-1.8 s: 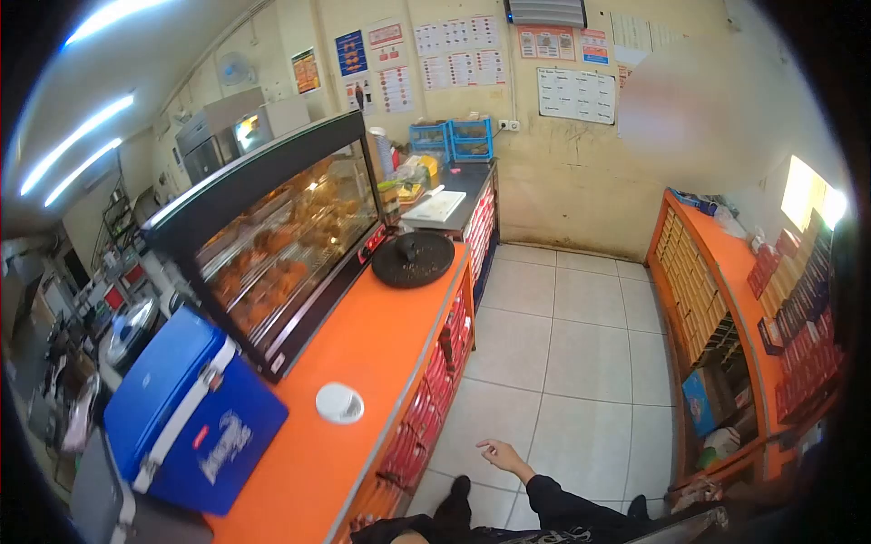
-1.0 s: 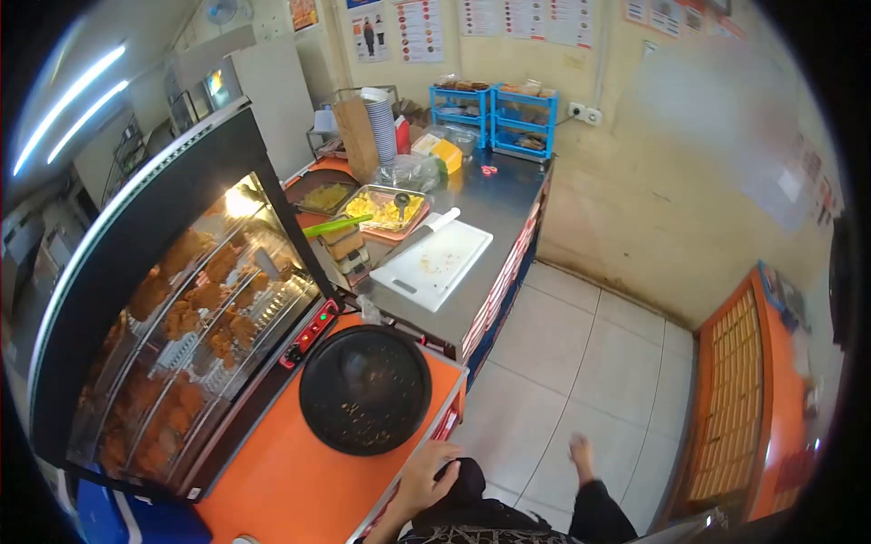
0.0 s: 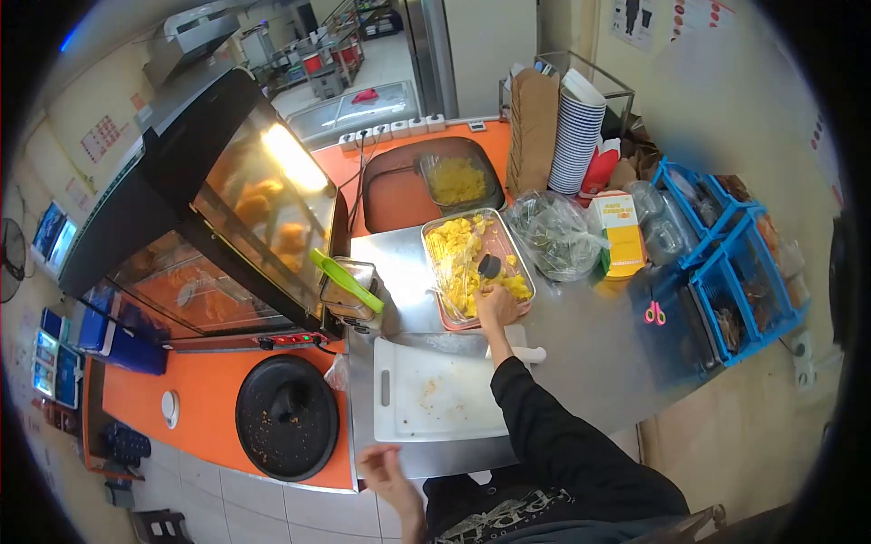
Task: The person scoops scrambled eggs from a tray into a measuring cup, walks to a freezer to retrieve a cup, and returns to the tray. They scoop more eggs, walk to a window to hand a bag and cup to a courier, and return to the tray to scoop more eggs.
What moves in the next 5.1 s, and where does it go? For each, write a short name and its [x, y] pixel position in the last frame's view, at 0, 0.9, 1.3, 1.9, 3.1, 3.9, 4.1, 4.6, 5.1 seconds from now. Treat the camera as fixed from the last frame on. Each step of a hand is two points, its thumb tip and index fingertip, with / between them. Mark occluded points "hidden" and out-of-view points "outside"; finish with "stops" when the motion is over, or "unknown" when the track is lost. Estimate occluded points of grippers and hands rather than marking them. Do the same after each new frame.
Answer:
dark gray measuring cup: [489, 268] [487, 269] [494, 278] [501, 247] [501, 249] [499, 256] [507, 254] [496, 255] [411, 385]
left hand: [388, 452]/[379, 447] [458, 317]/[451, 308] [448, 301]/[427, 285] [416, 346]/[401, 350] [408, 357]/[397, 351] [412, 362]/[393, 355] [408, 368]/[388, 362] [382, 453]/[358, 453] [251, 521]/[218, 508]
right hand: [481, 287]/[494, 285] [497, 278]/[496, 275] [516, 272]/[512, 273] [530, 226]/[523, 230] [530, 231]/[524, 234] [525, 265]/[513, 252] [530, 267]/[520, 257] [518, 273]/[511, 266] [440, 401]/[436, 405]

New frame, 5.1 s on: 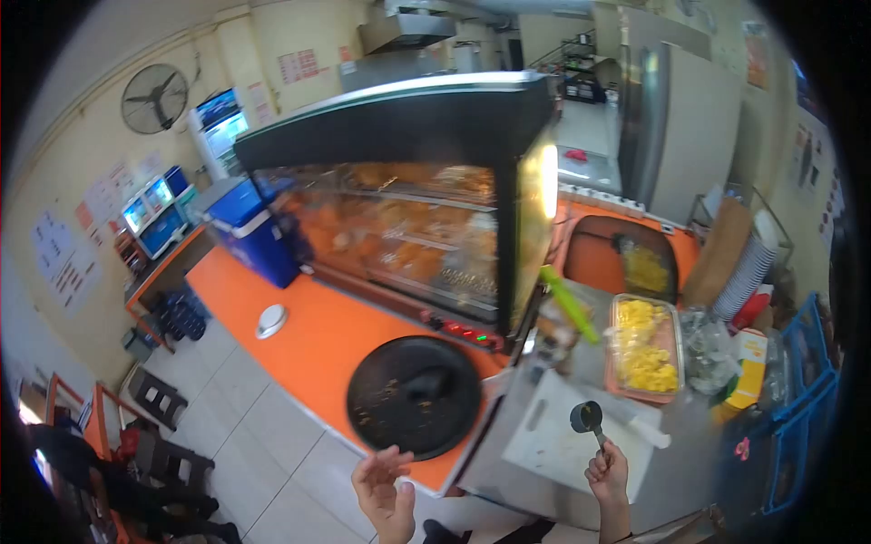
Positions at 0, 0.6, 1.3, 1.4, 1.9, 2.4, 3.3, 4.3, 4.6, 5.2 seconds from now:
dark gray measuring cup: [587, 418] [242, 374] [165, 332] [165, 316] [166, 256] [189, 224] [253, 173] [362, 155] [404, 152] [493, 136]
glass-top chest freezer: [588, 166] [588, 166] [588, 166] [588, 166] [588, 166] [588, 166] [588, 166] [588, 166] [588, 166] [508, 131]
left hand: [406, 482]/[366, 451] [115, 412]/[101, 380] [152, 354]/[147, 356] [144, 334]/[138, 332] [145, 293]/[141, 291] [168, 240]/[169, 238] [243, 194]/[245, 192] unknown
right hand: [608, 439]/[603, 442] [257, 372]/[258, 378] [171, 328]/[171, 331] [171, 314]/[171, 317] [168, 257]/[168, 260] [186, 228]/[187, 229] [248, 176]/[250, 177] unknown

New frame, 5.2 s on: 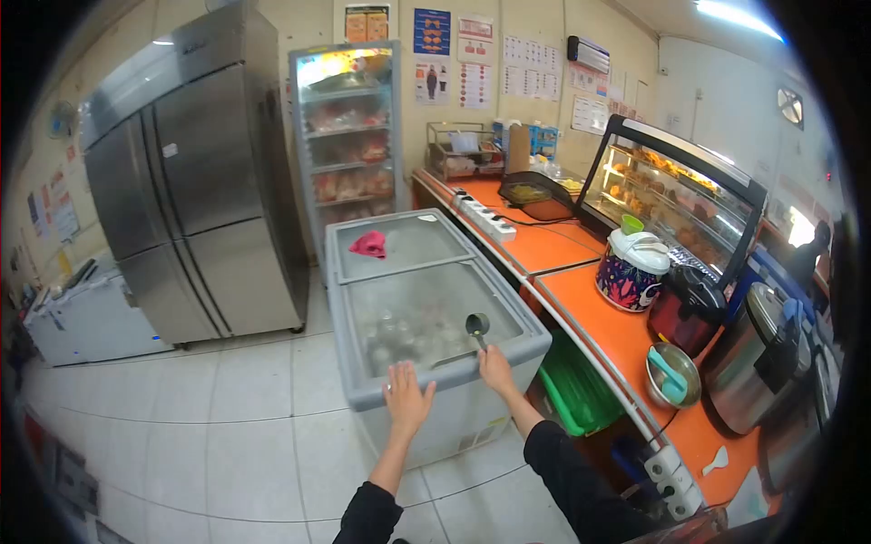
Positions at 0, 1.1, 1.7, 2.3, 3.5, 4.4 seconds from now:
dark gray measuring cup: [478, 326] [469, 354] [507, 438] [571, 511] [354, 287] [414, 185]
glass-top chest freezer: [425, 310] [432, 341] [439, 383] [457, 439] [464, 407] [464, 407]
left hand: [433, 383]/[407, 363] [430, 398]/[417, 394] [441, 509]/[431, 499] outside [251, 168]/[263, 160] [386, 119]/[394, 116]
right hand: [480, 347]/[484, 349] [483, 370]/[489, 370] [517, 461]/[521, 461] [564, 539]/[575, 533] [340, 294]/[337, 300] [408, 187]/[407, 191]

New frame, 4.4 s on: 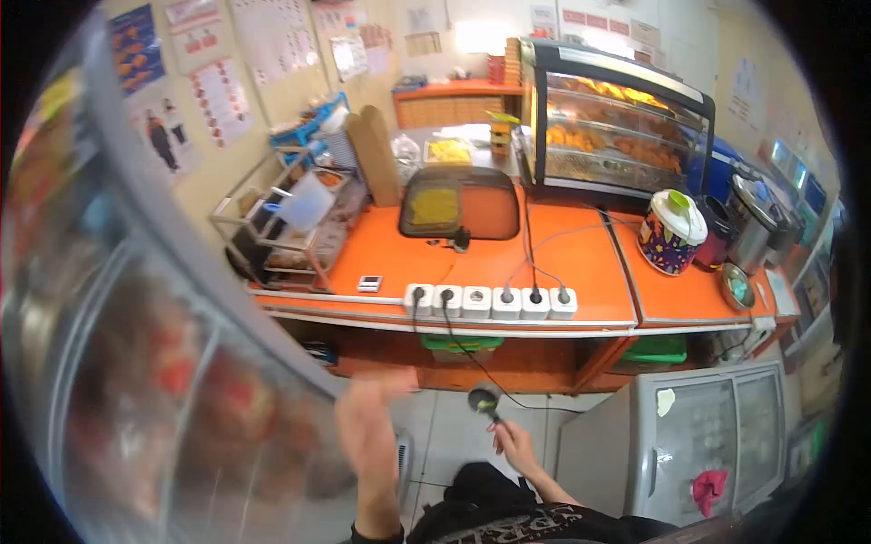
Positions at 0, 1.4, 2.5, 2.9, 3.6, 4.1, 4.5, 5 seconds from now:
dark gray measuring cup: [483, 401] [509, 222] [494, 190] [498, 201] [485, 226] [435, 210] [417, 235] [408, 252]
wire basket of scrambled eggs on green tray: [434, 208] [434, 208] [433, 216] [431, 236] [424, 225] [412, 211] [419, 227] [419, 229]
clear plastic wrap: hidden [436, 214] [436, 214] [436, 214] [428, 254] [422, 228] stops
left hand: [391, 425]/[379, 369] [396, 227]/[400, 231] [415, 245]/[416, 241] [405, 268]/[404, 267] [403, 256]/[404, 259] [418, 252]/[415, 251] [409, 262]/[403, 264] [407, 262]/[403, 261]
right hand: [500, 421]/[492, 425] [498, 225]/[493, 223] [481, 191]/[474, 190] [486, 200]/[480, 200] [470, 235]/[466, 240] [440, 214]/[439, 223] [427, 238]/[429, 237] [421, 254]/[423, 252]

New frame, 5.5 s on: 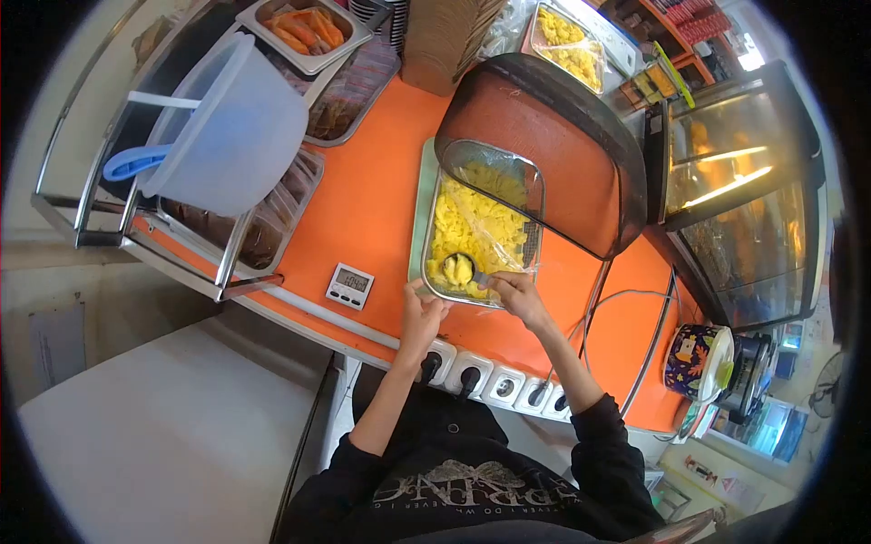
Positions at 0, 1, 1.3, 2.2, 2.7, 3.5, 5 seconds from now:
dark gray measuring cup: [459, 269] [551, 363] [528, 278] [526, 294] [523, 291] [523, 433] [444, 250]
left hand: [444, 293]/[429, 276] [374, 262]/[357, 246] [397, 269]/[384, 249] [513, 322]/[510, 320] [514, 338]/[499, 340] [337, 330]/[324, 334] [428, 280]/[405, 259]
right hand: [492, 277]/[481, 283] [620, 355]/[601, 358] [575, 300]/[556, 307] [571, 328]/[545, 331] [568, 323]/[542, 331] [596, 433]/[574, 433] [460, 275]/[457, 262]

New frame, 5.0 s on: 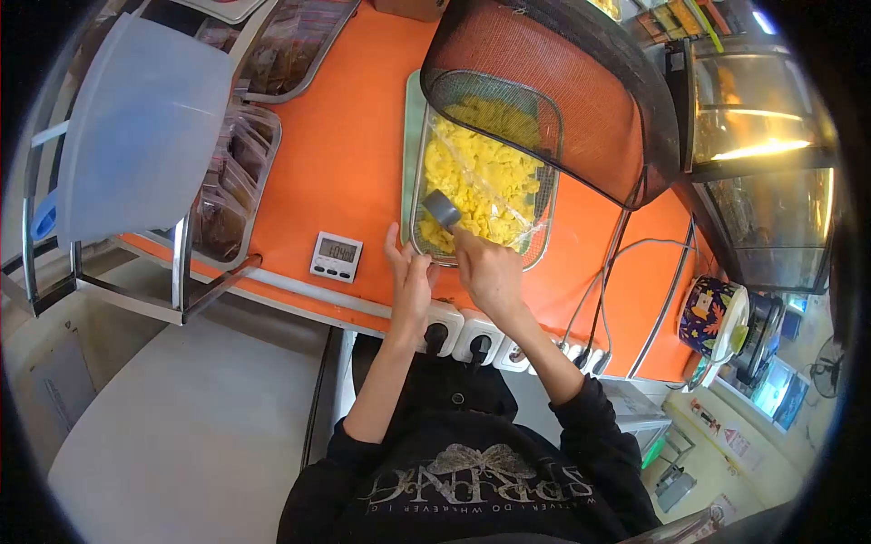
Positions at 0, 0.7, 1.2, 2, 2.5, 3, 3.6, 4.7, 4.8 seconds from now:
dark gray measuring cup: [441, 209] [461, 191] [453, 205] [581, 298] [576, 298] [496, 198] [478, 176] [460, 209] [457, 208]
left hand: [423, 250]/[395, 223] [431, 245]/[411, 227] [437, 252]/[418, 225] [355, 229]/[330, 199] [370, 203]/[347, 179] [370, 218]/[351, 192] [397, 252]/[384, 225] [420, 234]/[416, 221] [419, 237]/[414, 224]
right hand: [463, 240]/[458, 223] [483, 236]/[474, 211] [479, 220]/[476, 215] [663, 305]/[632, 293] [652, 302]/[629, 294] [537, 234]/[523, 221] [499, 223]/[493, 196] [478, 243]/[474, 225] [480, 236]/[477, 221]

